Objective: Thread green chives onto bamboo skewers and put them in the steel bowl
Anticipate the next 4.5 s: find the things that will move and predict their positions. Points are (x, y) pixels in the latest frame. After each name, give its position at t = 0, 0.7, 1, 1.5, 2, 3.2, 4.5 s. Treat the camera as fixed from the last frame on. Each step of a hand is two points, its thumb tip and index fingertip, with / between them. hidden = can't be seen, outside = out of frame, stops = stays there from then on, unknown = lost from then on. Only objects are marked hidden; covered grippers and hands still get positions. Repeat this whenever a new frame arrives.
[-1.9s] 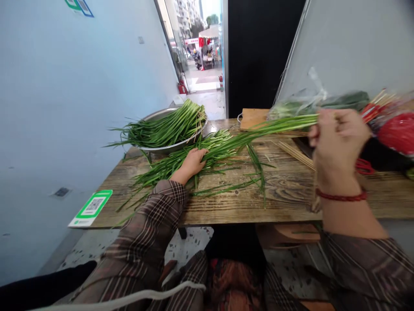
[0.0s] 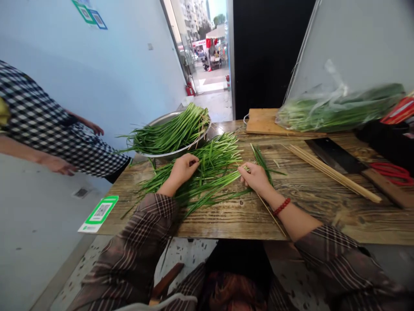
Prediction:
left hand: (198, 163)/(199, 164) (227, 155)/(229, 153) (227, 166)/(229, 167) (228, 164)/(230, 162) (229, 162)/(230, 166) (230, 166)/(235, 164) (227, 163)/(231, 161)
right hand: (238, 168)/(239, 173) (239, 167)/(239, 172) (239, 169)/(240, 173) (239, 168)/(236, 169) (240, 169)/(235, 164) (240, 171)/(238, 157) (239, 169)/(236, 165)

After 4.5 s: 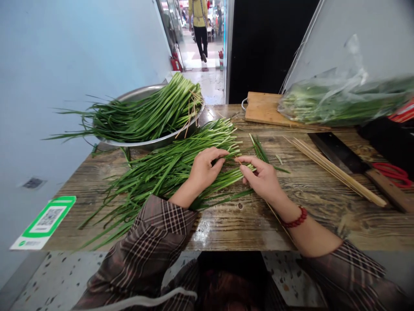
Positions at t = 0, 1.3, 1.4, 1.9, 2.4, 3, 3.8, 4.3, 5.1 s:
single green chive stalk: hidden hidden hidden hidden (220, 150) (224, 150) (230, 156) stops
left hand: (224, 159)/(229, 156) (229, 161)/(232, 161) (229, 161)/(232, 162) (232, 165)/(235, 167) (217, 154)/(221, 150) (218, 155)/(223, 152) (226, 158)/(229, 159) stops

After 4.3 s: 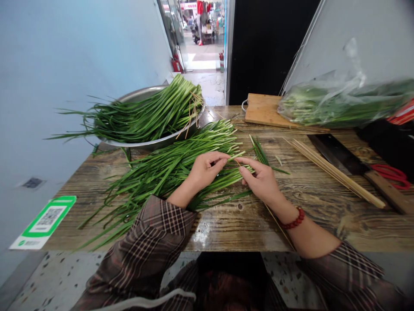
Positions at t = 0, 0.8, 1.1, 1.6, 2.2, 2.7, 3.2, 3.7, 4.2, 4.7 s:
single green chive stalk: (231, 158) (231, 157) (231, 159) (237, 165) hidden hidden hidden hidden hidden hidden
single green chive stalk: hidden hidden hidden hidden hidden (224, 156) (230, 159) (231, 158) (235, 161) hidden
left hand: (227, 160)/(232, 161) (226, 160)/(232, 158) (227, 162)/(234, 161) (234, 168)/(240, 169) (207, 155)/(207, 154) (221, 159)/(223, 158) (227, 162)/(230, 161) (226, 163)/(232, 160) (228, 166)/(235, 166) (205, 152)/(208, 153)
right hand: (240, 168)/(234, 161) (241, 169)/(234, 161) (240, 168)/(235, 161) (241, 168)/(242, 162) (239, 168)/(241, 164) (238, 167)/(236, 164) (238, 168)/(234, 163) (239, 169)/(233, 163) (239, 167)/(238, 158) (239, 167)/(240, 164)

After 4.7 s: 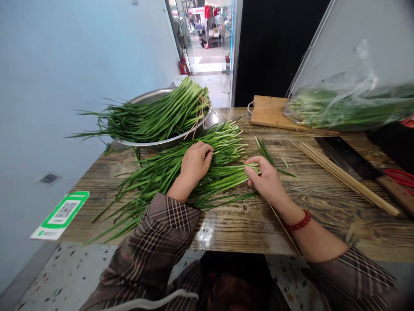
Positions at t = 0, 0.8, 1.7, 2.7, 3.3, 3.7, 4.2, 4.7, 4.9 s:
single green chive stalk: hidden (228, 157) (236, 159) (237, 160) (241, 165) hidden hidden hidden hidden
single green chive stalk: hidden hidden hidden hidden hidden hidden (221, 149) (237, 158) (237, 158)
left hand: (211, 152)/(214, 154) (226, 160)/(226, 162) (233, 161)/(235, 162) (234, 163)/(236, 165) (239, 168)/(243, 170) (210, 149)/(213, 144) (216, 152)/(218, 150) (231, 162)/(237, 158) (233, 161)/(237, 160)

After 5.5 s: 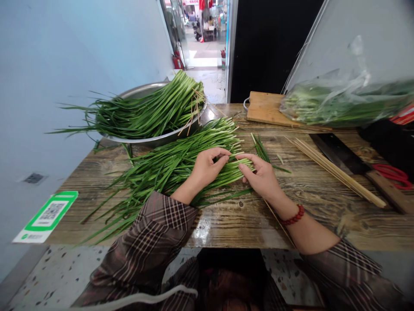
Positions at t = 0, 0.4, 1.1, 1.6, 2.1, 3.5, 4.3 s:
single green chive stalk: hidden hidden hidden hidden hidden (215, 149) (231, 157)
left hand: (228, 157)/(232, 157) (228, 158)/(232, 159) (228, 158)/(233, 158) (230, 160)/(235, 161) (211, 148)/(216, 147) (211, 152)/(212, 152) (228, 157)/(232, 158)
right hand: (239, 165)/(236, 160) (239, 165)/(239, 157) (239, 166)/(239, 157) (240, 165)/(239, 152) (239, 165)/(241, 159) (239, 166)/(238, 157) (239, 166)/(237, 159)

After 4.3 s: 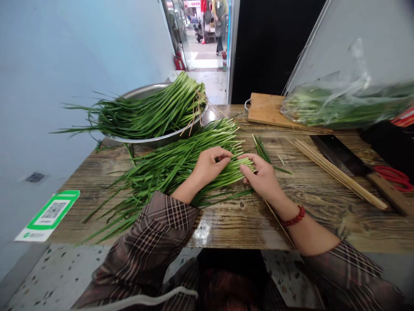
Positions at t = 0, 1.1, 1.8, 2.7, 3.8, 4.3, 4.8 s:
left hand: (229, 158)/(233, 159) (231, 160)/(237, 162) (239, 163)/(239, 167) (235, 157)/(231, 169) (200, 136)/(203, 135) (206, 146)/(209, 146) (217, 148)/(227, 142)
right hand: (240, 166)/(238, 160) (240, 167)/(239, 153) (244, 162)/(240, 155) (243, 168)/(240, 177) (243, 161)/(241, 166) stops

